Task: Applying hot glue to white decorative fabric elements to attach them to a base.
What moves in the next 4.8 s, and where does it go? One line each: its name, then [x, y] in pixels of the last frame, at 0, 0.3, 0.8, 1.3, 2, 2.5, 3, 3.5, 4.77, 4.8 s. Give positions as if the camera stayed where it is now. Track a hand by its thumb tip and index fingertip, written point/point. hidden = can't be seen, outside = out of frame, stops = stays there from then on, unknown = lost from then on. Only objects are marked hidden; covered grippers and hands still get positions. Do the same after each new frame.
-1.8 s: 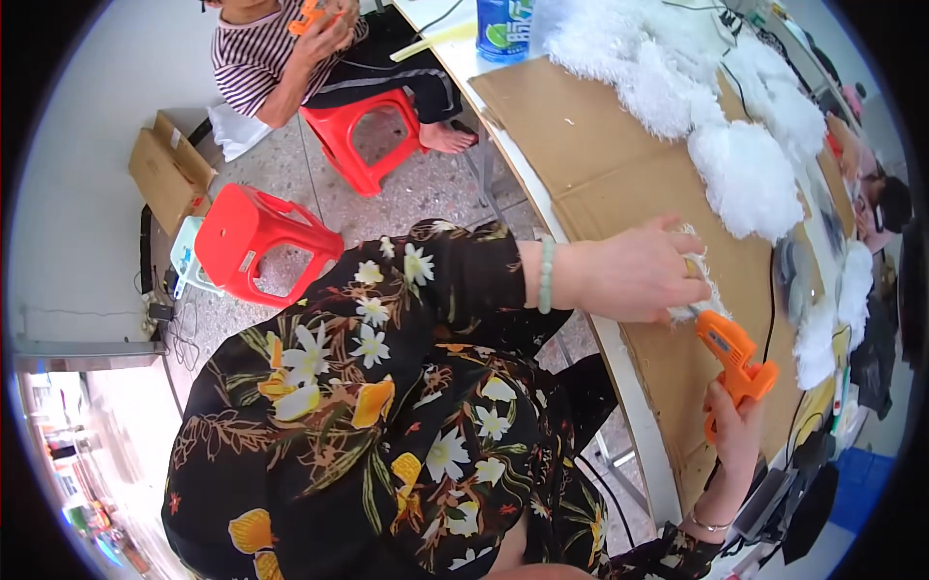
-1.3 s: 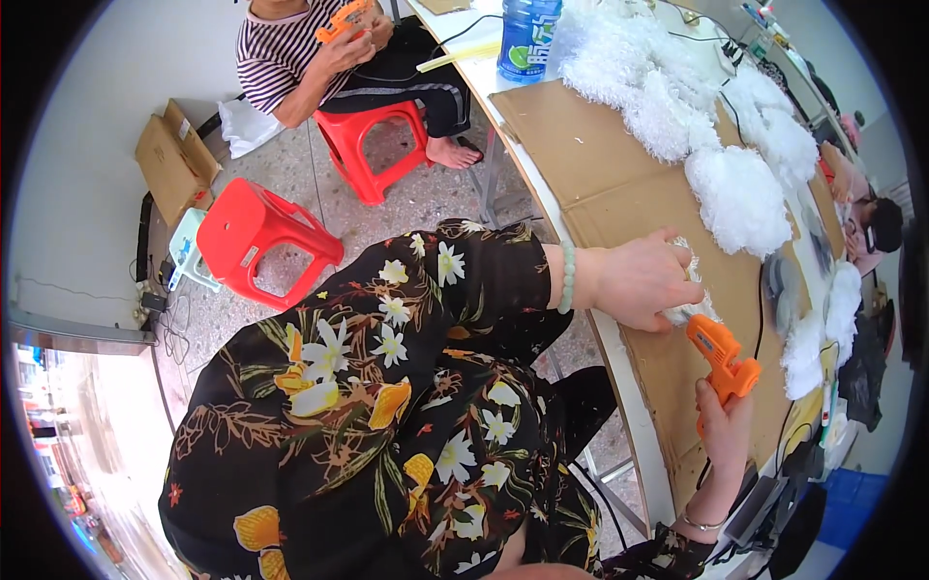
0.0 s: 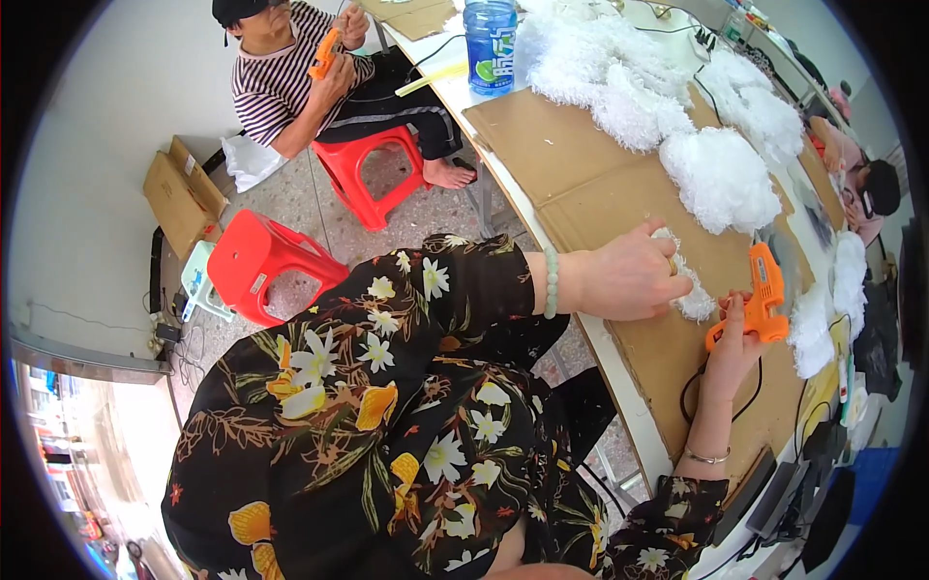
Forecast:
orange hot glue gun: [762, 297] [751, 297] [748, 294] [742, 298] [731, 282] stops
left hand: [661, 314]/[670, 289] [655, 297]/[675, 274] [657, 295]/[683, 274] [656, 267]/[678, 261] [591, 354]/[616, 311] [604, 350]/[639, 301] [591, 337]/[621, 276] [611, 337]/[647, 287] [639, 269]/[662, 236] [644, 256]/[662, 223]
right hand: [737, 298]/[740, 292] [728, 290]/[731, 287] [719, 284]/[723, 282] [714, 284]/[719, 279] [702, 284]/[707, 284] stops

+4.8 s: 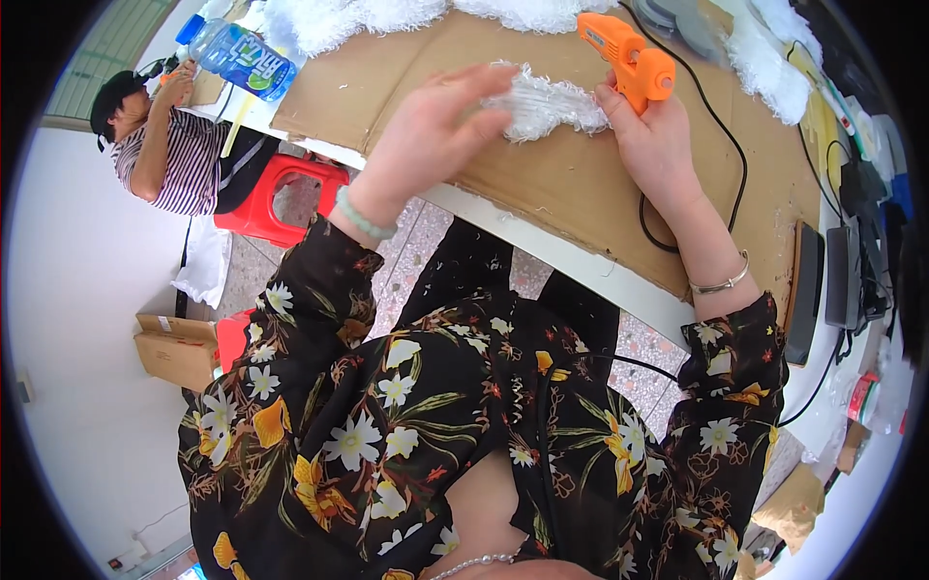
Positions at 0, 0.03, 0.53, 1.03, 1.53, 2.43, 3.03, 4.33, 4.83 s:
orange hot glue gun: [633, 61] [633, 60] [632, 59] [633, 61] [631, 62] [631, 60] [637, 54] [684, 57] [678, 63]
white furry fabric piece: [540, 104] [540, 104] [540, 104] [540, 104] [540, 104] [540, 104] [540, 104] [562, 117] [563, 121]
left hand: [509, 120]/[510, 69] [498, 104]/[498, 57] [505, 91]/[516, 62] [514, 88]/[529, 59] [524, 144]/[550, 110] [559, 96]/[568, 64] [560, 84]/[567, 70] [555, 114]/[551, 60] [560, 125]/[573, 77]
right hand: [600, 90]/[610, 88] [600, 90]/[610, 88] [600, 91]/[610, 89] [600, 94]/[608, 89] [600, 92]/[608, 91] [599, 90]/[608, 88] [601, 82]/[607, 78] [646, 62]/[645, 59] [640, 64]/[638, 56]

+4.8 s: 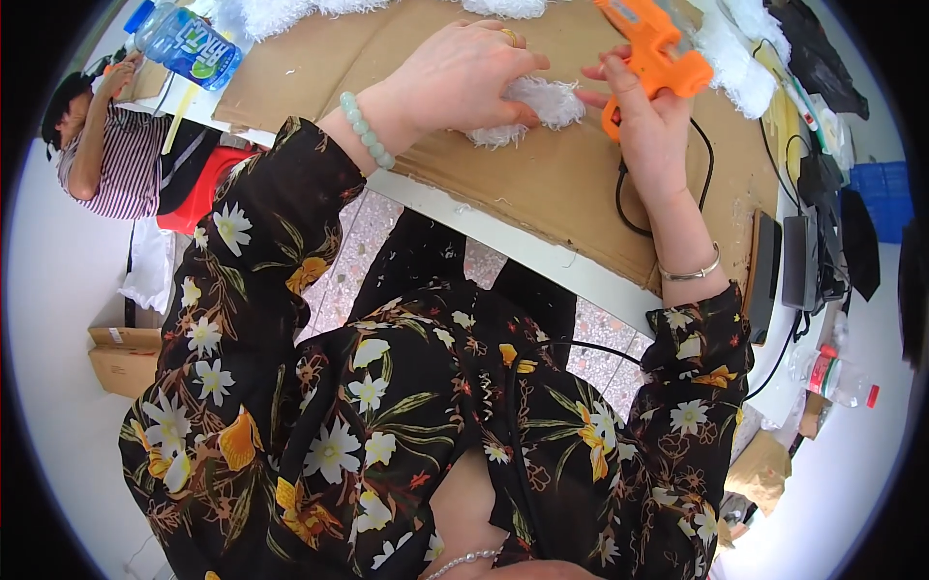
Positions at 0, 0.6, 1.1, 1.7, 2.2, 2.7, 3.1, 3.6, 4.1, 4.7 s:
orange hot glue gun: [653, 58] [697, 67] [677, 67] [653, 45] [632, 44] [668, 40] [571, 79] [550, 76] [562, 69] [587, 60]
white furry fabric piece: [534, 107] [543, 76] [461, 8] [532, 54] [531, 62] [496, 35] [464, 35] [452, 34] [457, 36] [442, 28]
left hand: [525, 112]/[540, 64] [539, 79]/[534, 64] outside [518, 12]/[531, 16] [531, 19]/[542, 26] outside/[484, 3] [428, 8]/[432, 10] [428, 9]/[432, 15] [435, 12]/[435, 20] [411, 12]/[412, 18]
right hand: [615, 56]/[611, 48] [663, 55]/[652, 47] [653, 60]/[643, 53] [597, 58]/[611, 45] [577, 80]/[590, 50] [620, 48]/[615, 34] [552, 118]/[562, 81] [546, 120]/[559, 86] [549, 109]/[568, 92] [559, 98]/[569, 88]

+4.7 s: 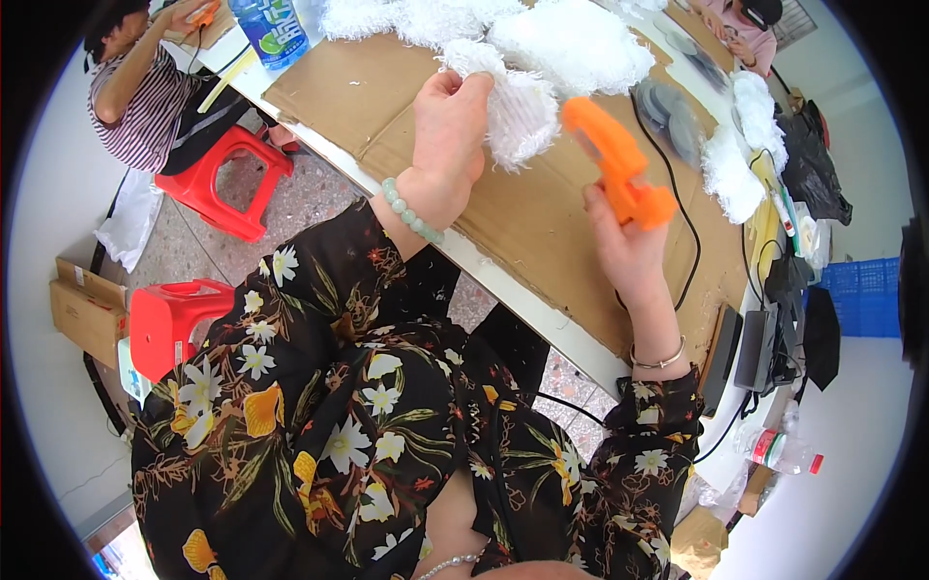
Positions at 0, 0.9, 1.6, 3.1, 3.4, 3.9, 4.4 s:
orange hot glue gun: [620, 167] [647, 162] [640, 161] [667, 178] [591, 191] [592, 182] [576, 186]
white furry fabric piece: [514, 104] [560, 181] [559, 168] [500, 67] [493, 64] [513, 75] [514, 78]
left hand: [489, 76]/[486, 80] [561, 141]/[561, 135] [556, 129]/[555, 120] [491, 78]/[468, 80] [495, 87]/[468, 67] [511, 96]/[488, 70] [506, 91]/[484, 75]
right hand: [588, 193]/[598, 186] [594, 178]/[607, 172] [596, 173]/[606, 171] [628, 196]/[627, 179] [563, 226]/[572, 200] [561, 212]/[575, 206] [551, 221]/[566, 213]

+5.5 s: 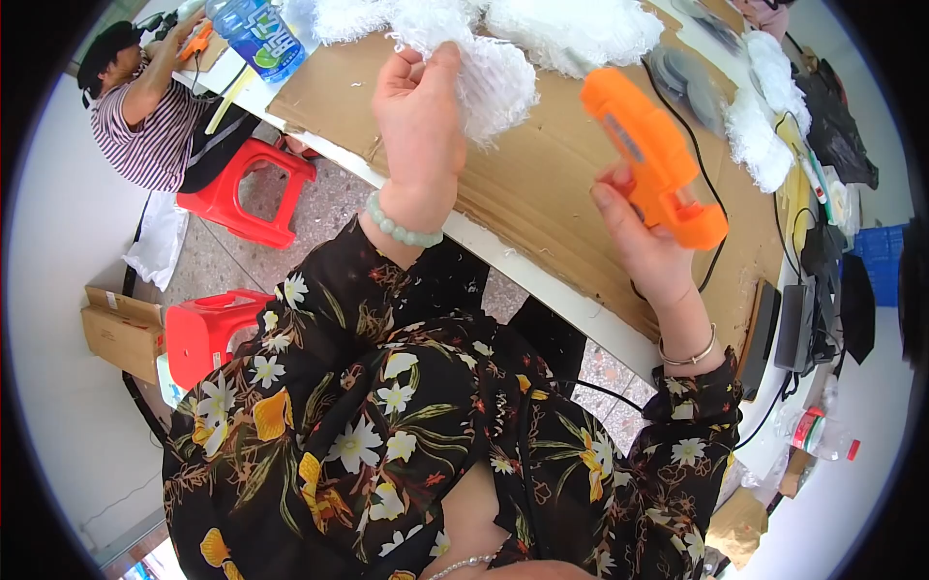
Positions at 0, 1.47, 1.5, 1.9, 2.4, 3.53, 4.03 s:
orange hot glue gun: [653, 157] [668, 127] [667, 128] [687, 131] [696, 170] [703, 174] [694, 158]
white furry fabric piece: [482, 75] [557, 119] [562, 126] [521, 96] outside hidden hidden
left hand: [439, 44]/[429, 52] [524, 78]/[520, 80] [529, 80]/[525, 81] [490, 52]/[486, 52] outside outside [492, 122]/[538, 79]
right hand: [594, 189]/[606, 174] [609, 139]/[625, 132] [605, 139]/[621, 133] [664, 124]/[644, 132] [659, 150]/[644, 147] [672, 133]/[650, 131] [664, 136]/[650, 133]

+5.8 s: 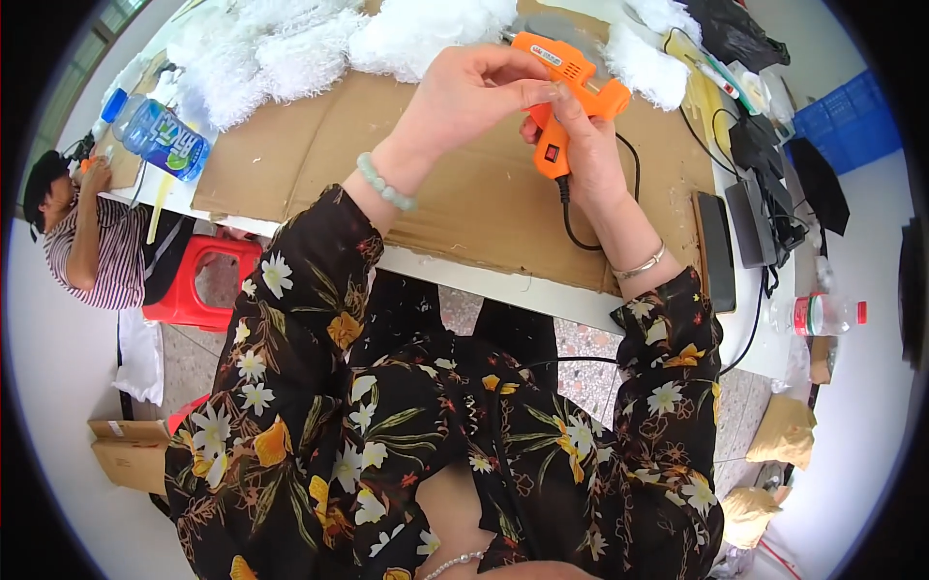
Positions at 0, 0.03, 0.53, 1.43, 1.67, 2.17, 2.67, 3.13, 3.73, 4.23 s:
orange hot glue gun: [570, 87] [571, 86] [588, 82] [573, 200] stops
left hand: [540, 89]/[539, 84] [543, 89]/[543, 83] [486, 48]/[495, 73] outside [372, 3]/outside outside/[480, 1] [362, 39]/outside [283, 24]/[293, 0] outside [432, 24]/[422, 9]
right hand: [563, 81]/[535, 87] [561, 81]/[535, 86] [546, 96]/[555, 93] [486, 124]/[481, 115] [481, 115]/[472, 136] [506, 168]/[501, 173] [740, 64]/[724, 98] [823, 412]/[830, 399] [758, 302]/[755, 294] [671, 151]/[672, 169]

